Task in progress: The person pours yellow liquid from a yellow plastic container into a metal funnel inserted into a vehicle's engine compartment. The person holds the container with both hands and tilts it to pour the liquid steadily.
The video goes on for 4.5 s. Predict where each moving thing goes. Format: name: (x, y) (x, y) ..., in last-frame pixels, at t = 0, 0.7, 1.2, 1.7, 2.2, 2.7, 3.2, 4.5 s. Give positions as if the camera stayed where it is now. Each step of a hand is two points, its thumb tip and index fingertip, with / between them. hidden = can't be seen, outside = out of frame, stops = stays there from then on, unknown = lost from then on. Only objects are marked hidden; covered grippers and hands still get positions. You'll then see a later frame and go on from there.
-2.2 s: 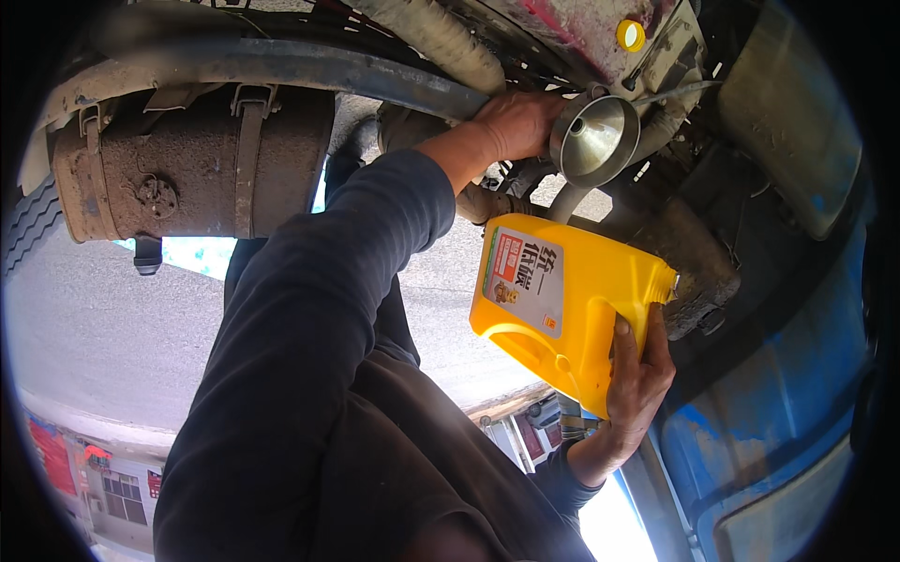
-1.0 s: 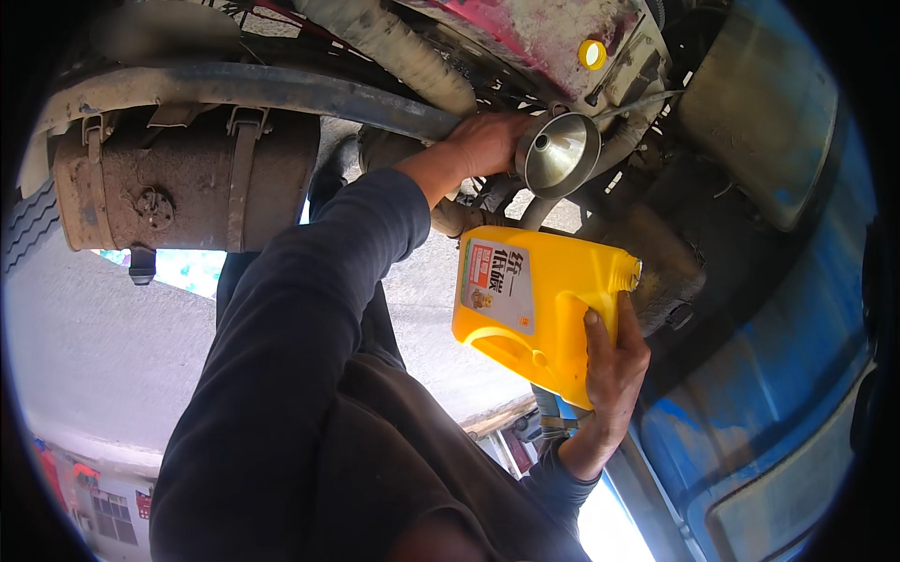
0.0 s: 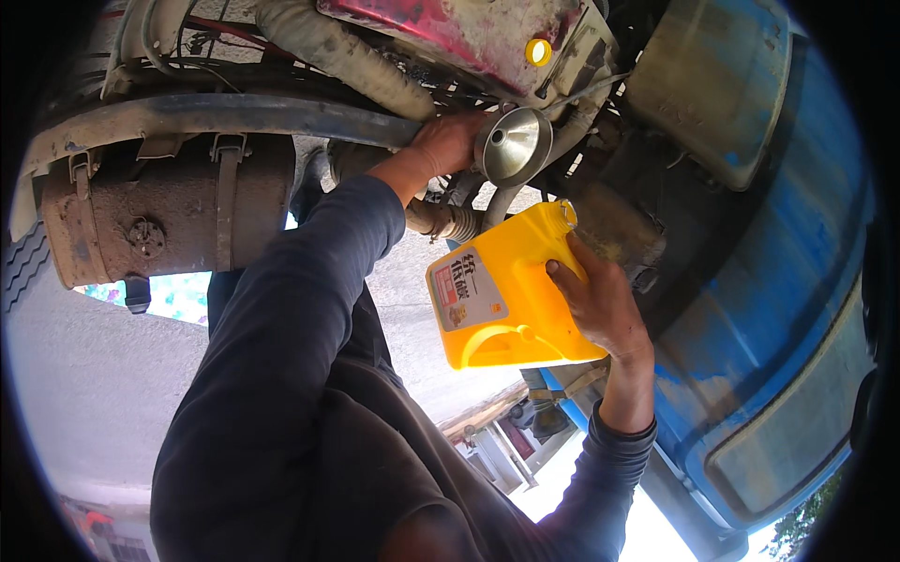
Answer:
yellow plastic oil jug: (517, 292) (530, 276) (524, 280) (523, 284) (522, 289) (522, 292) (524, 294) (517, 282)
right hand: (558, 274)/(555, 251) (549, 233)/(549, 226) (545, 229)/(543, 226) (542, 236)/(535, 228) (541, 239)/(530, 227) (542, 243)/(529, 231) (553, 242)/(537, 240) (565, 274)/(573, 239)

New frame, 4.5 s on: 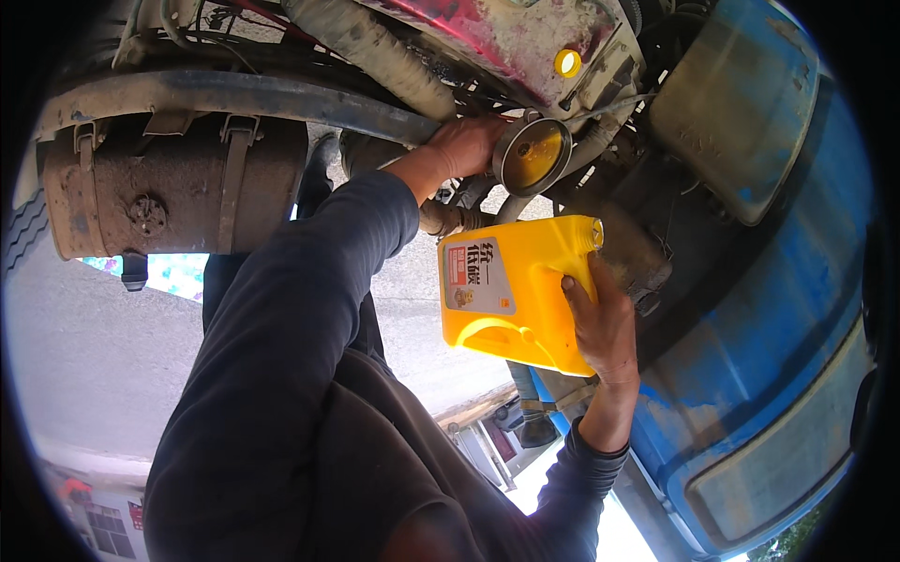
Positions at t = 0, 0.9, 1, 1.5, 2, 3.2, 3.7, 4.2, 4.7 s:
left hand: (506, 154)/(517, 127) (501, 150)/(503, 131) (502, 150)/(503, 130) (494, 145)/(496, 123) (497, 152)/(501, 131) stops
right hand: (571, 289)/(582, 255) (546, 318)/(570, 298) (549, 319)/(569, 299) (539, 323)/(568, 301) (541, 322)/(568, 301) (550, 320)/(571, 297) stops

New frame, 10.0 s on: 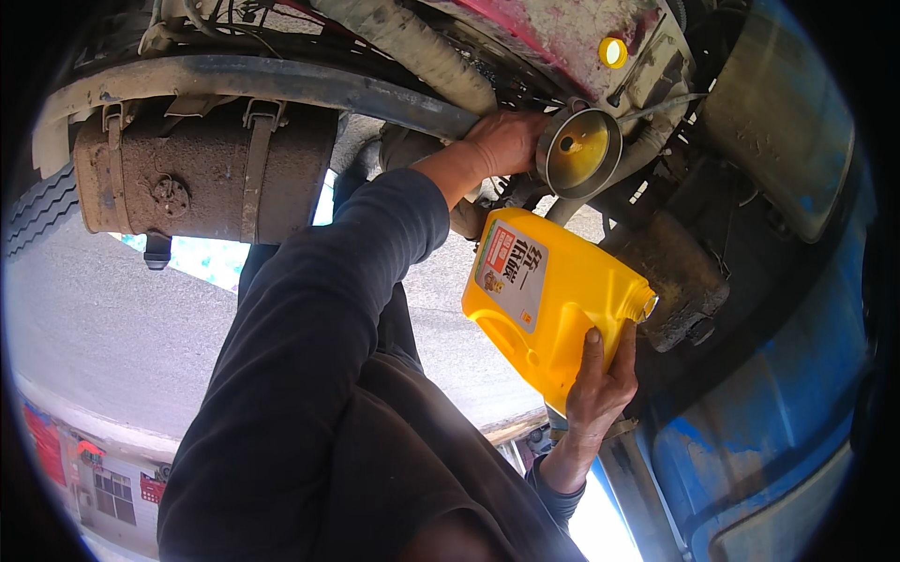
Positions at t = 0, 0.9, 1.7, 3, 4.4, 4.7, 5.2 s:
right hand: (601, 333)/(622, 310) (603, 332)/(624, 308) (591, 336)/(620, 314) (574, 340)/(619, 320) (589, 337)/(627, 317) (594, 336)/(629, 314) (580, 338)/(627, 316)

